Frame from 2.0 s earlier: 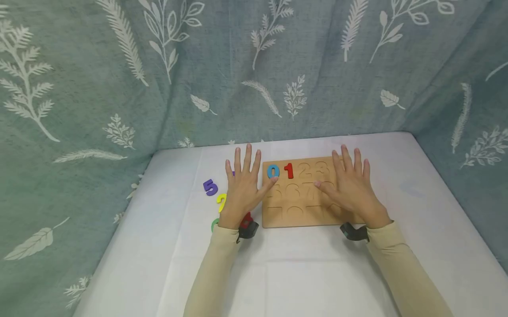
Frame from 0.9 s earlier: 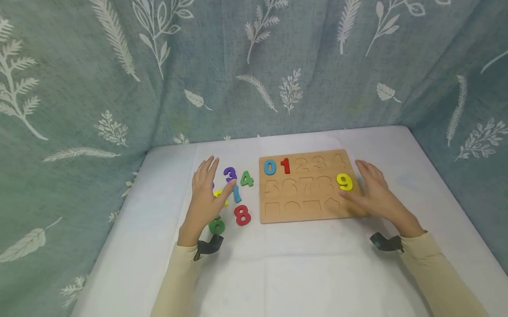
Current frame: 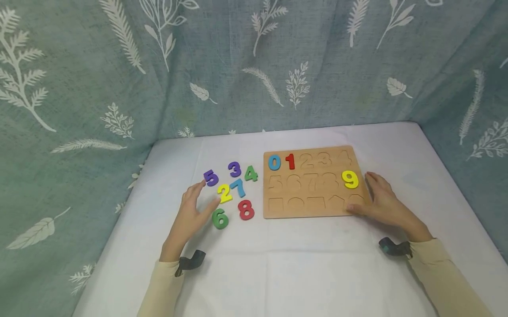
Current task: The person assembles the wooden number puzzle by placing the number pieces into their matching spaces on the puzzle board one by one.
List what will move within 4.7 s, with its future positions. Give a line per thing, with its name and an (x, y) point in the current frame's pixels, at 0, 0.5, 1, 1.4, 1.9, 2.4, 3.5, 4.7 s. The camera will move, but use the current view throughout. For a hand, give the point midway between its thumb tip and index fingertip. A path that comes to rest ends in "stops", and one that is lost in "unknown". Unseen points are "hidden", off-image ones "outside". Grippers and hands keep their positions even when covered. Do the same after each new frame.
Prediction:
green number 6 piece: (220, 219) (220, 219) (220, 219) (221, 217) (220, 218) (221, 218) (236, 203) (257, 186)
left hand: (203, 190) (208, 201) (210, 209) (212, 214) (211, 219) (211, 219) (228, 203) (249, 187)

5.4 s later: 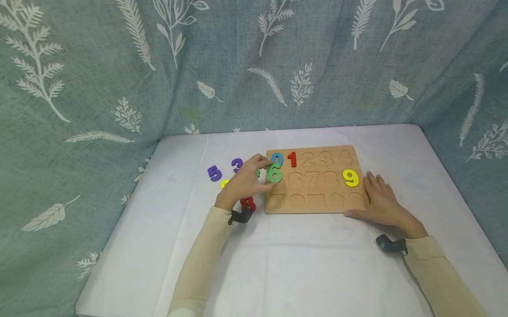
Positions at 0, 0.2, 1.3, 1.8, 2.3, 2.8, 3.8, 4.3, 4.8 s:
green number 6 piece: (274, 173) (278, 172) (292, 175) (295, 177) stops
left hand: (265, 175) (270, 173) (284, 177) (286, 181) stops

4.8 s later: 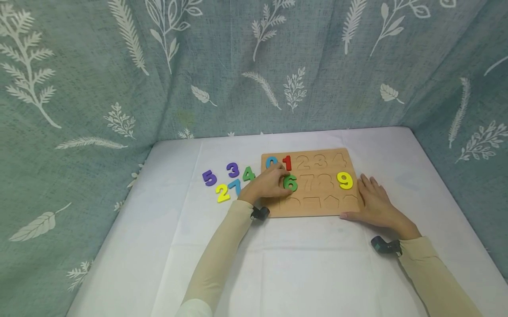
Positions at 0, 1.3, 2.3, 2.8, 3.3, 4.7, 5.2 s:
left hand: (281, 183) (240, 165) (194, 164) (194, 171) (196, 176) (200, 178) (204, 175)

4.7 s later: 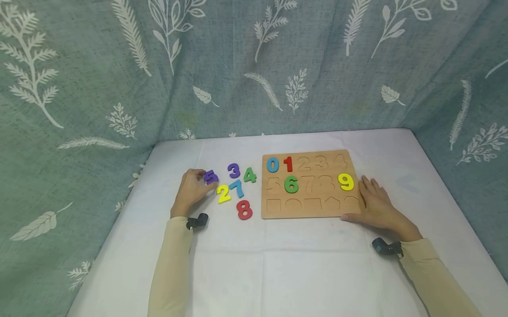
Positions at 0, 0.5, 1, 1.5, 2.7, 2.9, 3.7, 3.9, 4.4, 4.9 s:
purple number 5 piece: (210, 177) (214, 175) (220, 171) (227, 169) (251, 168) (255, 169) (266, 176) (268, 177) (270, 180) (273, 183)
left hand: (201, 178) (205, 175) (212, 171) (219, 170) (243, 169) (247, 170) (258, 176) (259, 177) (262, 180) (264, 183)

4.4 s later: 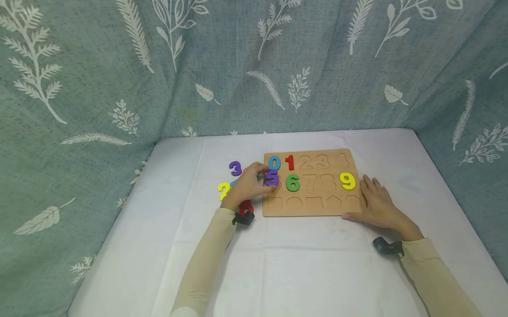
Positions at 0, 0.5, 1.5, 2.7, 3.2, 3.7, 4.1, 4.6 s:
left hand: (264, 179) (266, 182) (267, 183) (243, 167) (227, 160) (225, 160) (222, 162) (224, 176)

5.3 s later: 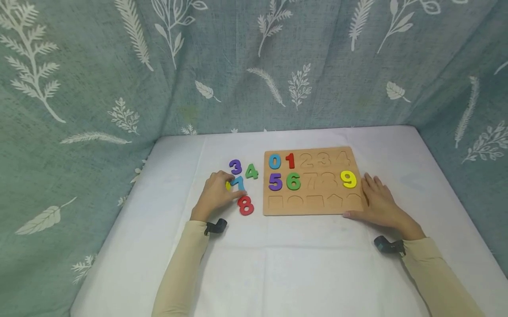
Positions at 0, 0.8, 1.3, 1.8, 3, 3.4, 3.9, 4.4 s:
blue number 7 piece: (239, 184) (238, 183) (242, 178) (253, 174) (287, 166) (295, 167) (303, 169) (311, 174)
left hand: (230, 185) (230, 185) (234, 181) (244, 176) (277, 168) (285, 169) (294, 171) (300, 175)

